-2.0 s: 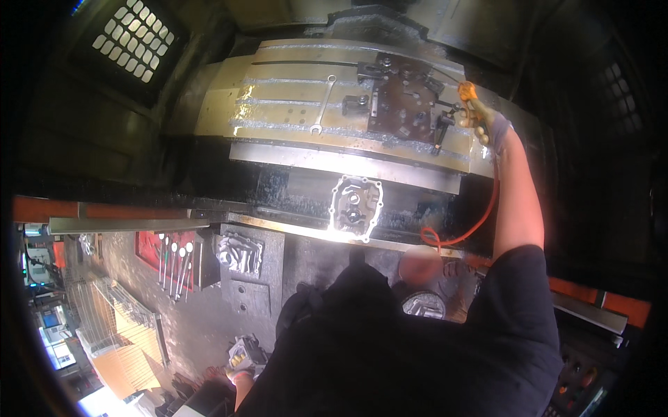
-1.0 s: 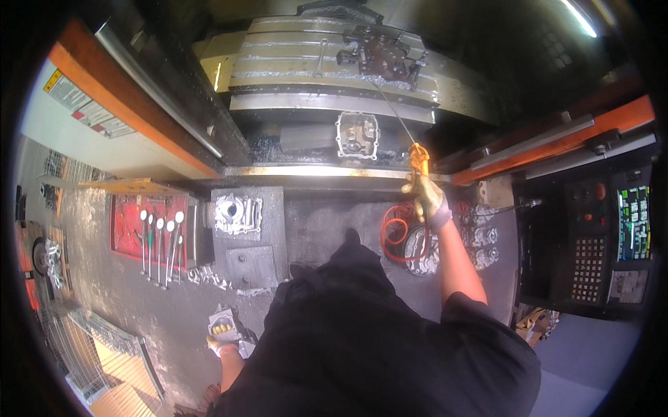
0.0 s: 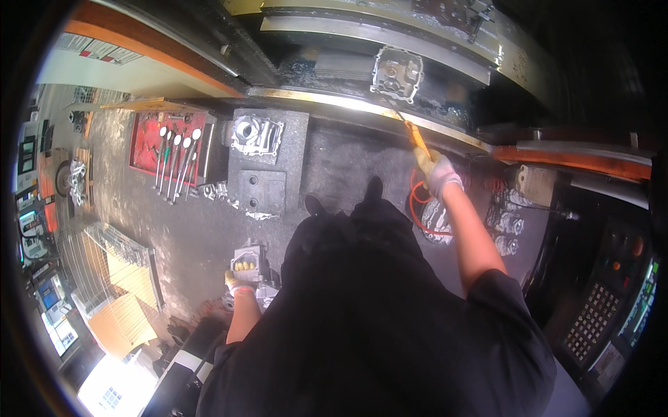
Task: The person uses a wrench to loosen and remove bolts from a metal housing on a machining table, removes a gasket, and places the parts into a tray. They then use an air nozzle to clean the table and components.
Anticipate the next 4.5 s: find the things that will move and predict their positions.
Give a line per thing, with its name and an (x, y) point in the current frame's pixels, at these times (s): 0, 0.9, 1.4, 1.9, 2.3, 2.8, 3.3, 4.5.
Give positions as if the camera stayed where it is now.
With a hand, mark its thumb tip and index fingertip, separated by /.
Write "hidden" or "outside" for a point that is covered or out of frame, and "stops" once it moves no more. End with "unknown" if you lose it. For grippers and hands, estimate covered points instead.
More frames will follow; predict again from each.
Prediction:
orange air blow gun: (414, 136) (447, 158) (458, 120) (448, 89) (425, 78) (413, 98) (419, 144) (349, 179)
cast aluminum housing: (250, 266) (243, 253) (245, 266) (251, 279) (255, 281) (253, 273) (242, 257) (198, 224)
left hand: (226, 270)/(235, 262) (217, 253)/(227, 246) (220, 268)/(229, 261) (227, 287)/(235, 277) (231, 289)/(240, 281) (231, 281)/(238, 273) (217, 257)/(227, 252) (160, 247)/(177, 236)
right hand: (416, 151)/(421, 155) (442, 169)/(439, 178) (451, 128)/(449, 139) (441, 95)/(441, 110) (423, 86)/(424, 105) (418, 106)/(420, 126) (422, 153)/(421, 172) (372, 170)/(378, 179)

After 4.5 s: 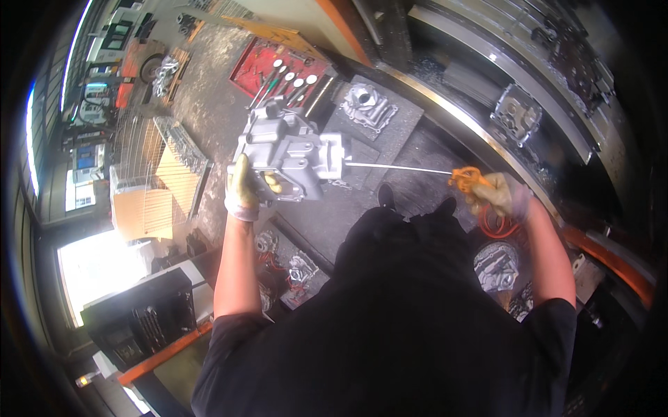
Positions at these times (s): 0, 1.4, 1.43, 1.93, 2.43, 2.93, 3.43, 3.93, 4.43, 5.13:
orange air blow gun: (467, 179) (365, 167) (368, 163) (399, 172) (507, 201) (602, 226) stops
cast aluminum housing: (290, 154) (246, 170) (247, 170) (226, 161) (301, 170) (451, 102) (496, 62) (474, 37) (515, 23) (593, 39)
left hand: (241, 157)/(261, 156) (224, 175)/(237, 177) (224, 175)/(236, 179) (256, 172)/(252, 187) (298, 161)/(296, 172) (360, 75)/(402, 81) (413, 18)/(449, 32) (480, 68)/(469, 63) (501, 16)/(489, 11) (582, 33)/(568, 20)
right hand: (473, 186)/(472, 197) (387, 170)/(403, 189) (387, 173)/(403, 191) (416, 178)/(421, 193) (488, 209)/(486, 210) (589, 213)/(595, 211) (581, 198)/(573, 205) (478, 52)/(480, 61) (532, 51)/(537, 51) (602, 58)/(609, 66)

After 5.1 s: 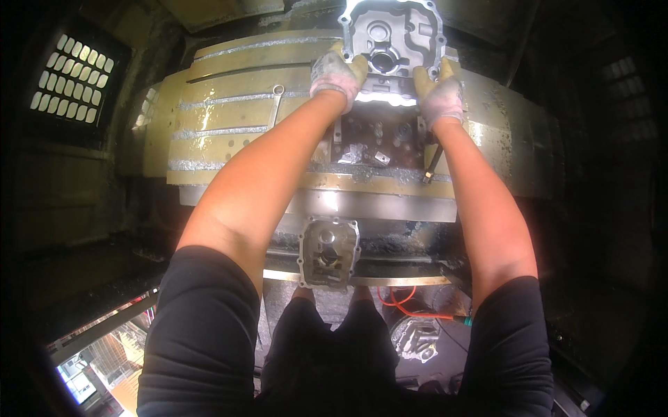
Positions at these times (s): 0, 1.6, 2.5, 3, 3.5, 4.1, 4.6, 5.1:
cast aluminum housing: (392, 44) (388, 38) (344, 42) (350, 43) (356, 50) (392, 27) (405, 35) (410, 38)
black slotted strap clamp: (324, 71) (324, 71) (324, 71) (324, 71) (324, 71) (324, 71) (338, 71) (351, 66)
left hand: (365, 59)/(338, 48) (374, 45)/(353, 29) (330, 35)/(325, 26) (354, 46)/(335, 30) (338, 47)/(329, 43) (380, 25)/(349, 21) (323, 89)/(320, 70) (348, 81)/(343, 61)
right hand: (419, 69)/(441, 61) (422, 61)/(423, 58) (414, 96)/(415, 82) (412, 79)/(407, 56) (406, 78)/(407, 68) (387, 33)/(396, 18) (393, 35)/(401, 25) (394, 37)/(401, 27)

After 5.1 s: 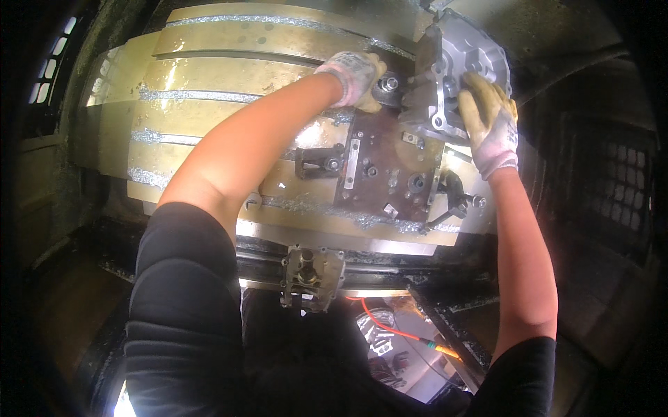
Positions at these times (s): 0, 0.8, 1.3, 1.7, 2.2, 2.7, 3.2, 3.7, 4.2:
cast aluminum housing: (459, 75) (461, 77) (452, 87) (444, 121) (438, 127) (451, 154) stops
left hand: (376, 107)/(372, 74) (381, 106)/(379, 67) (378, 85)/(380, 72) (405, 88)/(398, 72) (380, 79)/(390, 72) (241, 204)/(229, 185) (229, 311)/(230, 314) (258, 307)/(255, 303) (249, 315)/(247, 314)
right hand: (465, 97)/(471, 79) (463, 96)/(471, 80) (456, 92)/(465, 73) (469, 98)/(476, 91) (464, 95)/(480, 79) (421, 213)/(438, 185) (415, 206)/(440, 197) (415, 243)/(428, 225) (411, 198)/(430, 196)

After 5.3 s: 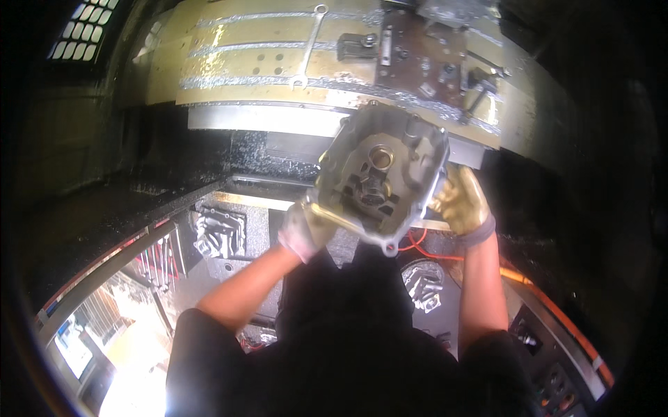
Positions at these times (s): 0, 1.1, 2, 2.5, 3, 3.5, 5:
cast aluminum housing: (381, 175) (428, 127) (439, 49) (442, 51) (447, 52) (463, 60) (453, 63)
left hand: (334, 209)/(336, 190) (407, 140)/(392, 106) (429, 39)/(420, 35) (429, 45)/(408, 41) (431, 29)/(405, 8) (488, 43)/(489, 35) (486, 42)/(491, 33)
right hand: (460, 171)/(437, 164) (471, 125)/(468, 124) (469, 29)/(467, 43) (467, 35)/(467, 48) (515, 54)/(505, 65) (490, 82)/(474, 80) (499, 70)/(502, 70)

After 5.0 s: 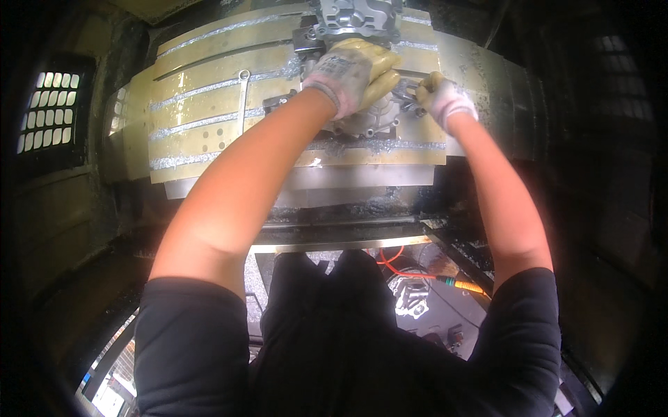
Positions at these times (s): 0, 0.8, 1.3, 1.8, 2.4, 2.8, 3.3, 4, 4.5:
cast aluminum housing: (363, 104) (330, 93) (329, 94) (328, 95) (339, 97) (352, 97) (373, 96) stops
silver combination wrench: (242, 102) (242, 102) (242, 102) (242, 102) (246, 104) (375, 26) (429, 26) (406, 22) (483, 58)
black strap clamp with long bolt: (412, 96) hidden hidden hidden hidden (451, 101) stops
black slotted strap clamp: (278, 105) (292, 104) (290, 104) (292, 107) (286, 104) (286, 104) (286, 104) (286, 104) hidden
left hand: (388, 74)/(396, 58) (288, 116)/(289, 99) (289, 121)/(287, 101) (299, 110)/(297, 104) (251, 134)/(240, 138) (341, 109)/(329, 115) outside outside (391, 78)/(399, 68)
right hand: (420, 90)/(427, 86) (330, 56)/(335, 26) unknown

